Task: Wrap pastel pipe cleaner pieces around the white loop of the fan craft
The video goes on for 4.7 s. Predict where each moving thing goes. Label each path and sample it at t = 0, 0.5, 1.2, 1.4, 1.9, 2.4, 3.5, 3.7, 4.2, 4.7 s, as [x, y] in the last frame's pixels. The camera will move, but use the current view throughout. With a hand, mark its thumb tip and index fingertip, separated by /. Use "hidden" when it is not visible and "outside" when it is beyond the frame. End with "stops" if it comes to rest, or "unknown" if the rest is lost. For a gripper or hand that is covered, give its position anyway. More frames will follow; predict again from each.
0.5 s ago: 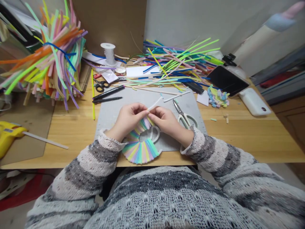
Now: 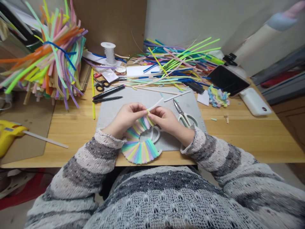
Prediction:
right hand: [147, 115]/[148, 116] [150, 116]/[148, 116] [148, 117]/[147, 117] [151, 115]/[150, 116] [151, 116]/[149, 116] [150, 118]/[147, 118] [148, 113]/[152, 117] [149, 112]/[153, 116] [150, 111]/[153, 115] [151, 111]/[153, 114]

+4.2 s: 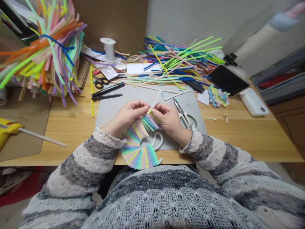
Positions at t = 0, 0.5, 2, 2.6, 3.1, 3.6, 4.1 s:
pastel pipe cleaner fan craft: [137, 143] [138, 140] [137, 136] [136, 137] [136, 137] [137, 137] [139, 137]
white-handled scissors: [184, 114] [184, 114] [166, 133] [164, 131] [163, 131] [163, 135] [182, 115]
left hand: [150, 109]/[149, 108] [152, 111]/[149, 109] [148, 104]/[145, 103] stops
right hand: [150, 109]/[154, 114] [152, 109]/[153, 113] [179, 138]/[162, 144] [173, 135]/[158, 141] [171, 136]/[157, 140] [168, 145]/[161, 140] [179, 116]/[182, 119]

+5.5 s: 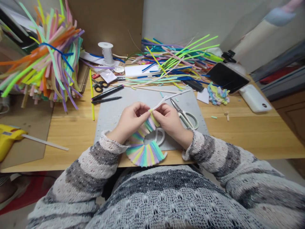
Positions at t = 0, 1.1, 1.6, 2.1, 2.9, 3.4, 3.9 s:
pastel pipe cleaner fan craft: [142, 143] [140, 144] [133, 147] [134, 143] [135, 140] stops
left hand: [150, 114]/[150, 112] [153, 117]/[149, 118] [154, 122]/[150, 124] [150, 114]/[148, 114] [147, 111]/[146, 110] [147, 108]/[143, 108] [147, 108]/[143, 107]
right hand: [151, 112]/[153, 113] [150, 113]/[152, 114] [150, 120]/[156, 122] [146, 121]/[150, 125] [150, 114]/[148, 120] [152, 114]/[150, 119] [149, 118]/[151, 118]

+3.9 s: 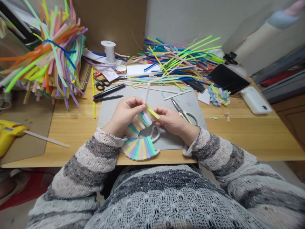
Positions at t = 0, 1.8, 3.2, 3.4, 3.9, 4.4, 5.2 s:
small white card: [110, 74] [107, 68] [157, 110] stops
left hand: [148, 107]/[145, 106] [143, 113]/[145, 113] [146, 110]/[144, 113] [146, 110]/[144, 113] [143, 107]/[142, 110] [139, 109]/[142, 108] [141, 109]/[142, 109]
right hand: [151, 117]/[152, 117] [116, 73]/[115, 74] [188, 97]/[187, 94] [189, 93]/[186, 87] [152, 83]/[150, 83] [153, 84]/[151, 84] [163, 63]/[162, 68]

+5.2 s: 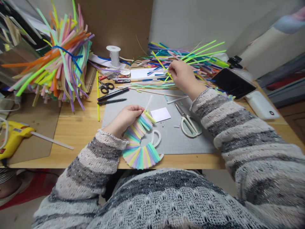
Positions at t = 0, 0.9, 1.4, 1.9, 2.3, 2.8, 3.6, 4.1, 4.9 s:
pastel pipe cleaner fan craft: [139, 145] [139, 145] [139, 145] [139, 145] [139, 145] [140, 145] [140, 144] [140, 144] [140, 139]
pale pink pipe cleaner: hidden [148, 67] [180, 45] [176, 73] [172, 95] [158, 113] [160, 116] [158, 113] [160, 113]
left hand: [144, 113]/[146, 113] [144, 113]/[146, 114] [144, 113]/[146, 113] [143, 113]/[145, 113] [148, 121]/[147, 116] [151, 116]/[149, 115] [153, 117]/[150, 110] [146, 124]/[148, 118] [146, 116]/[146, 113]
right hand: [167, 68]/[166, 73] [152, 72]/[154, 73] outside unknown

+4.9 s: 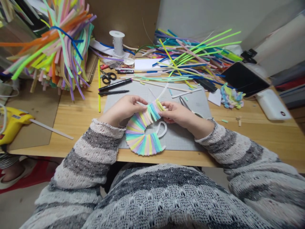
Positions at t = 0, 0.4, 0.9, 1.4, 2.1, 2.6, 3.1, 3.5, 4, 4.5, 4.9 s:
pastel pipe cleaner fan craft: [141, 132] [141, 133] [142, 135] [142, 135] [143, 134] [142, 137] [142, 138] stops
pale pink pipe cleaner: [163, 106] [163, 106] [162, 108] [177, 97] [168, 107] [161, 107] [159, 107] stops
left hand: [149, 109]/[149, 106] [149, 103]/[149, 106] [158, 106]/[154, 107] [154, 102]/[153, 100] [152, 99]/[151, 99] [155, 104]/[154, 106] [157, 107]/[155, 106] stops
right hand: [157, 113]/[156, 109] [156, 114]/[155, 110] [157, 110]/[157, 109] [178, 100]/[178, 104] [170, 108]/[171, 114] [158, 109]/[158, 109] [156, 108]/[159, 110] [156, 107]/[159, 110] [156, 108]/[158, 110] [156, 109]/[159, 111] [157, 111]/[159, 112]

